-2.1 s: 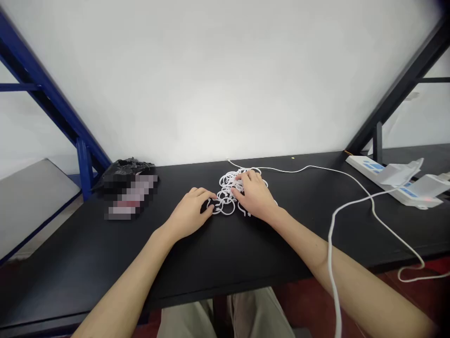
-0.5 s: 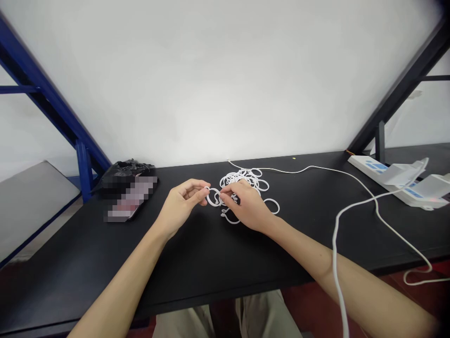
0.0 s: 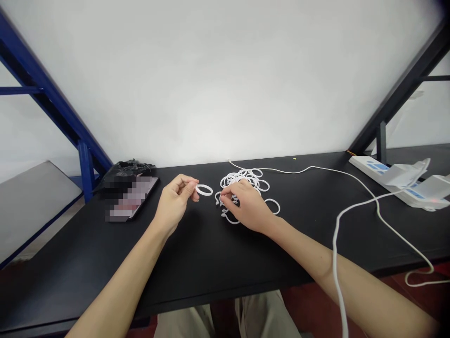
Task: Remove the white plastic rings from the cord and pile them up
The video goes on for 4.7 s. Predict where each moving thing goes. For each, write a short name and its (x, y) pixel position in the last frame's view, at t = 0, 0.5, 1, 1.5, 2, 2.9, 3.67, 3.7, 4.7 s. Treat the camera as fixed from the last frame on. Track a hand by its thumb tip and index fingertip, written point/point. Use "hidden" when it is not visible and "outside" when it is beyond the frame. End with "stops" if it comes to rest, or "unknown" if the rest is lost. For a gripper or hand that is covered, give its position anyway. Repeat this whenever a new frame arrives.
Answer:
white plastic ring: (204, 190) (196, 185) (187, 194) stops
white plastic ring: (232, 216) (229, 215) (228, 210) (227, 205) (226, 204) (196, 180) (192, 188) stops
left hand: (198, 181)/(198, 183) (190, 179)/(189, 180) (181, 191)/(181, 193) (224, 203)/(225, 201) (223, 203)/(221, 203) (189, 178)/(188, 182) (188, 186)/(189, 187) (189, 187)/(189, 189) (226, 207)/(225, 204)
right hand: (223, 198)/(222, 198) (216, 223)/(217, 209) (221, 208)/(220, 209) (223, 193)/(221, 194) (219, 198)/(219, 198) (221, 210)/(218, 210) (221, 211)/(217, 208) (221, 211)/(217, 209) (224, 193)/(223, 196)

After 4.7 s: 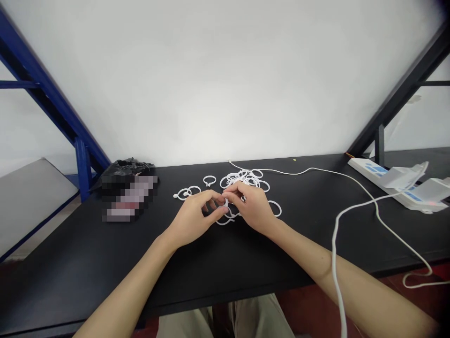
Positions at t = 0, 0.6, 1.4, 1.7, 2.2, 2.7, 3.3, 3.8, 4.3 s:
white plastic ring: (226, 204) (223, 202) (200, 196) (201, 202) (198, 217) (198, 217) (206, 215) (215, 190) (219, 186)
white plastic ring: hidden (225, 198) (218, 197) (222, 199) (219, 200) (219, 199) (206, 182) (190, 175) (185, 190)
left hand: (227, 207)/(226, 204) (220, 206)/(223, 207) (202, 187)/(202, 188) (201, 195)/(206, 192) (209, 192)/(197, 208) (224, 205)/(218, 195) (215, 186)/(204, 184) (200, 178)/(190, 174) (187, 193)/(183, 189)
right hand: (225, 193)/(224, 197) (226, 187)/(225, 190) (223, 192)/(221, 191) (227, 190)/(227, 193) (223, 193)/(223, 194) (225, 190)/(223, 188) (206, 225)/(207, 226) (221, 198)/(222, 202) (229, 191)/(224, 188)

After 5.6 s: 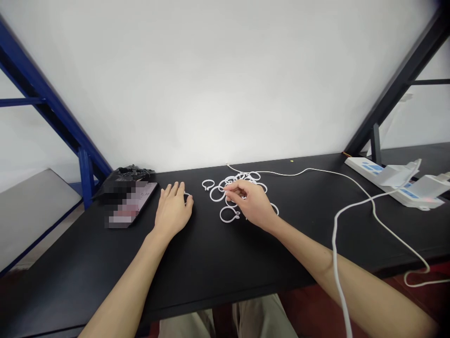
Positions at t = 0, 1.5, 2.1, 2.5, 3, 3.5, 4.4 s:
white plastic ring: (217, 193) (213, 194) (216, 203) (211, 204) (181, 190) hidden hidden
white plastic ring: (228, 214) (228, 214) (228, 214) (228, 214) (228, 214) (217, 212) (208, 208)
left hand: (189, 195)/(183, 183) (184, 199)/(179, 185) (221, 210)/(217, 187) (219, 206)/(218, 195) (187, 192)/(182, 182) (208, 200)/(211, 196) (209, 200)/(212, 197)
right hand: (227, 191)/(225, 193) (215, 199)/(208, 199) (220, 196)/(216, 201) (218, 198)/(214, 200) (222, 202)/(225, 204) (223, 217)/(222, 218) (217, 204)/(212, 203)

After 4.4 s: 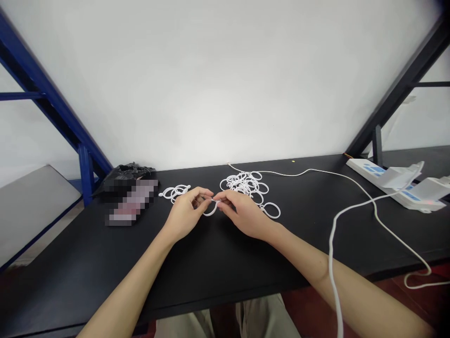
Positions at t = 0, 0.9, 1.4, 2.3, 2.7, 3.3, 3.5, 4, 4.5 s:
white plastic ring: (210, 207) (214, 203) (180, 191) hidden hidden hidden hidden hidden hidden
white plastic ring: hidden hidden hidden (219, 193) (219, 196) (216, 204) (217, 207) (186, 191) hidden
left hand: (211, 199)/(213, 196) (218, 207)/(220, 196) (186, 194)/(181, 182) (211, 197)/(216, 199) (215, 200)/(216, 202) (219, 204)/(218, 201) (223, 211)/(221, 197) (189, 193)/(187, 183) (187, 197)/(187, 185)
right hand: (219, 203)/(214, 202) (221, 200)/(216, 197) (230, 204)/(223, 204) (226, 190)/(218, 185) (226, 186)/(216, 190) (219, 198)/(220, 200) (223, 198)/(221, 202) (216, 207)/(214, 198) (223, 203)/(221, 196)

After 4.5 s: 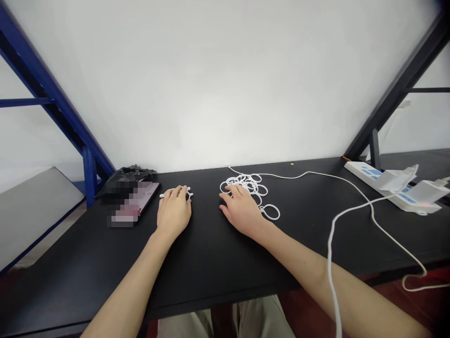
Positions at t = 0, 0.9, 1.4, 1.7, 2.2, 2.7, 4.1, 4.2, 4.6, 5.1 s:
white plastic ring: hidden (217, 195) (202, 207) (202, 207) (202, 207) hidden (208, 204) (208, 203) (214, 203) (213, 203)
white plastic ring: hidden (223, 187) (222, 202) (224, 200) (229, 200) (214, 200) hidden hidden hidden hidden
left hand: (187, 199)/(188, 188) (200, 196)/(197, 182) (201, 199)/(210, 190) (173, 190)/(182, 182) (161, 180)/(162, 175) (213, 198)/(212, 203) (214, 211)/(211, 211) (211, 207)/(210, 213) (216, 203)/(212, 212) (211, 203)/(216, 211)
right hand: (222, 205)/(221, 198) (227, 192)/(223, 186) (225, 195)/(214, 193) (225, 195)/(220, 190) (228, 192)/(222, 198) (219, 202)/(212, 192) (220, 202)/(217, 203) (219, 204)/(216, 206) (223, 193)/(215, 196) (220, 196)/(219, 197)

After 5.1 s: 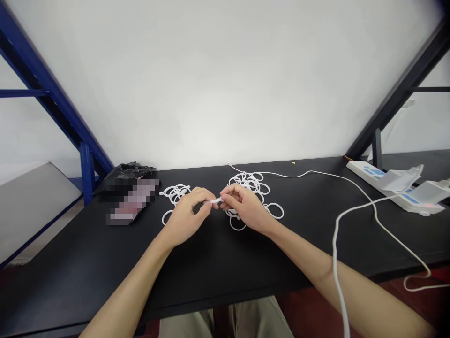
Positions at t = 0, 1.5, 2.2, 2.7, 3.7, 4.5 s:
white plastic ring: (215, 201) (187, 192) hidden hidden hidden hidden
white plastic ring: hidden hidden (220, 198) (214, 193) (214, 203) (210, 196)
white plastic ring: hidden hidden (225, 209) (216, 202) (220, 214) (220, 214)
left hand: (213, 201)/(218, 209) (191, 196)/(192, 198) (215, 199)/(219, 201) (215, 195)/(215, 192) (220, 204)/(221, 202) (215, 194)/(216, 191)
right hand: (222, 195)/(221, 195) (225, 209)/(225, 213) (221, 198)/(220, 195) (223, 195)/(219, 192) (223, 198)/(219, 198) (221, 197)/(226, 194)

